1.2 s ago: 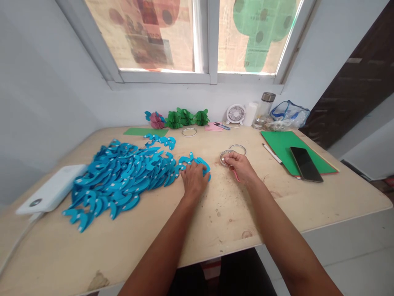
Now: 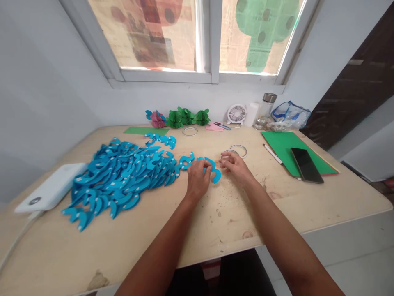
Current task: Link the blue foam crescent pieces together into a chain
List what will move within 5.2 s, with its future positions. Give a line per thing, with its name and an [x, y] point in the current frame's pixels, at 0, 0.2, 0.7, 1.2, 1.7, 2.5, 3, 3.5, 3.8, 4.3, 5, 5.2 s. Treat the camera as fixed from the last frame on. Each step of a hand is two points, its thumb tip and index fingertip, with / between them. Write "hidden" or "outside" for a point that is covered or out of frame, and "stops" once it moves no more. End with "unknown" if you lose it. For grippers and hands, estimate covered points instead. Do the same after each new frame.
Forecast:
blue foam crescent: [217, 178] [220, 178] [218, 178] [218, 178] [218, 178] [218, 178] [218, 178] [210, 180] [208, 181] [212, 183] stops
right hand: [221, 162]/[221, 156] [218, 166]/[218, 155] [219, 166]/[219, 154] [218, 170]/[216, 156] [220, 166]/[219, 154] [218, 165]/[219, 153] [217, 165]/[218, 154] [214, 168]/[214, 156] [214, 165]/[212, 162] stops

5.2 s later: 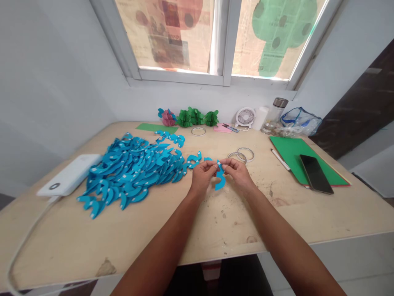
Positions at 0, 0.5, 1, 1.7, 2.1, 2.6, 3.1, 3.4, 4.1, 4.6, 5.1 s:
thin white tape roll: [237, 160] [237, 160] [237, 160] [237, 160] [237, 160] [237, 160] [237, 160] [237, 160] [237, 160] [240, 161] [238, 151]
pink thread snips: hidden hidden hidden hidden hidden hidden hidden [244, 176] [248, 172] [263, 157] [258, 151]
blue foam crescent: [220, 169] [220, 169] [219, 170] [220, 170] [220, 169] [223, 172] [229, 169] [222, 166] [213, 171] [207, 174] [207, 174]
blue foam crescent: [220, 184] [221, 184] [219, 185] [219, 186] [220, 185] [221, 187] [225, 182] [219, 180] [215, 182] [212, 183] [212, 183]
left hand: [219, 166]/[219, 167] [219, 167]/[219, 167] [218, 168]/[217, 167] [218, 168]/[218, 168] [219, 168]/[219, 169] [223, 169]/[223, 170] [224, 172]/[224, 173] [217, 171]/[218, 172] [222, 174]/[227, 172] [240, 170]/[240, 171] [236, 160]/[236, 161]
right hand: [222, 167]/[220, 164] [222, 166]/[220, 164] [222, 168]/[218, 166] [225, 167]/[218, 166] [228, 164]/[223, 161] [223, 166]/[224, 168] [232, 159]/[232, 163] [245, 159]/[243, 161] [243, 164]/[244, 160] [267, 150]/[265, 155] [261, 145]/[252, 150]

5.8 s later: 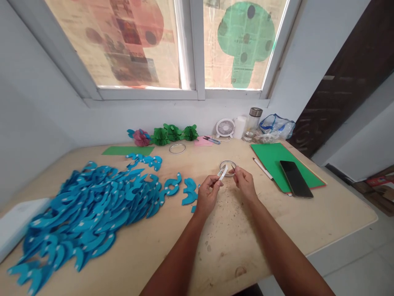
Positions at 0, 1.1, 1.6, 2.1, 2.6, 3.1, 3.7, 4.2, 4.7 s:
pink thread snips: [235, 173] [242, 173] [246, 169] [235, 176] [234, 176] [234, 176] [234, 176] [233, 177] [231, 178]
left hand: [220, 182]/[221, 181] [222, 183]/[222, 173] stops
right hand: [236, 168]/[229, 174] [232, 173]/[234, 175] [239, 168]/[238, 166] [236, 169]/[229, 179] [234, 170]/[229, 180] [234, 170]/[230, 181] [235, 169]/[228, 179] [234, 168]/[228, 178] [232, 170]/[227, 181]

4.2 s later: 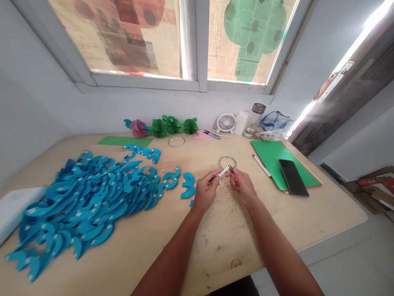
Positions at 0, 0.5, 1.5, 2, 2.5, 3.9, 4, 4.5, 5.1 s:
right hand: [234, 166]/[228, 175] [232, 168]/[226, 178] [232, 168]/[226, 177] [228, 170]/[223, 180] [228, 170]/[223, 180] [223, 175]/[225, 183] stops

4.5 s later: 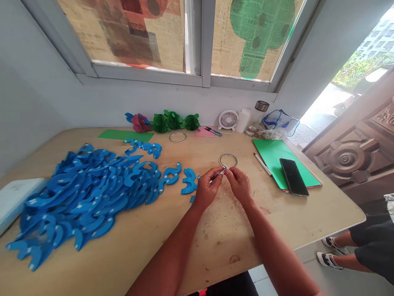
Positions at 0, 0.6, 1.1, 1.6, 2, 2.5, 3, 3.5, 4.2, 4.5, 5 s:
right hand: [226, 171]/[226, 180] [226, 171]/[227, 178] [224, 172]/[225, 178] [224, 173]/[226, 180] [225, 172]/[226, 180] [225, 172]/[227, 179] [225, 173]/[227, 176] [228, 172]/[229, 175] [227, 172]/[229, 173] [227, 172]/[230, 173] [224, 173]/[226, 178]

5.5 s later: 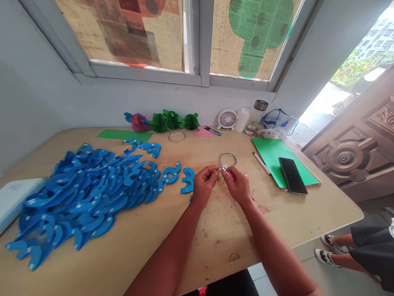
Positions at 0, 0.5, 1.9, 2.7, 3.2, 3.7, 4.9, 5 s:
pink thread snips: [229, 173] [229, 174] [229, 175] [230, 175] [241, 169] [239, 170] [218, 185] [218, 185]
blue foam crescent: [187, 188] [187, 188] [187, 188] [187, 188] [187, 188] [187, 188] [198, 185] [198, 185]
left hand: [221, 172]/[221, 170] [221, 172]/[221, 170] [221, 173]/[221, 171] [222, 173]/[222, 170] [222, 171]/[223, 164] [228, 169]/[230, 164] [207, 180]/[209, 180] [207, 179]/[208, 181]
right hand: [223, 172]/[226, 179] [224, 172]/[226, 178] [221, 173]/[225, 180] [223, 173]/[226, 179] [236, 165]/[236, 172] [233, 166]/[234, 174] [210, 188]/[216, 190] [210, 188]/[217, 190]

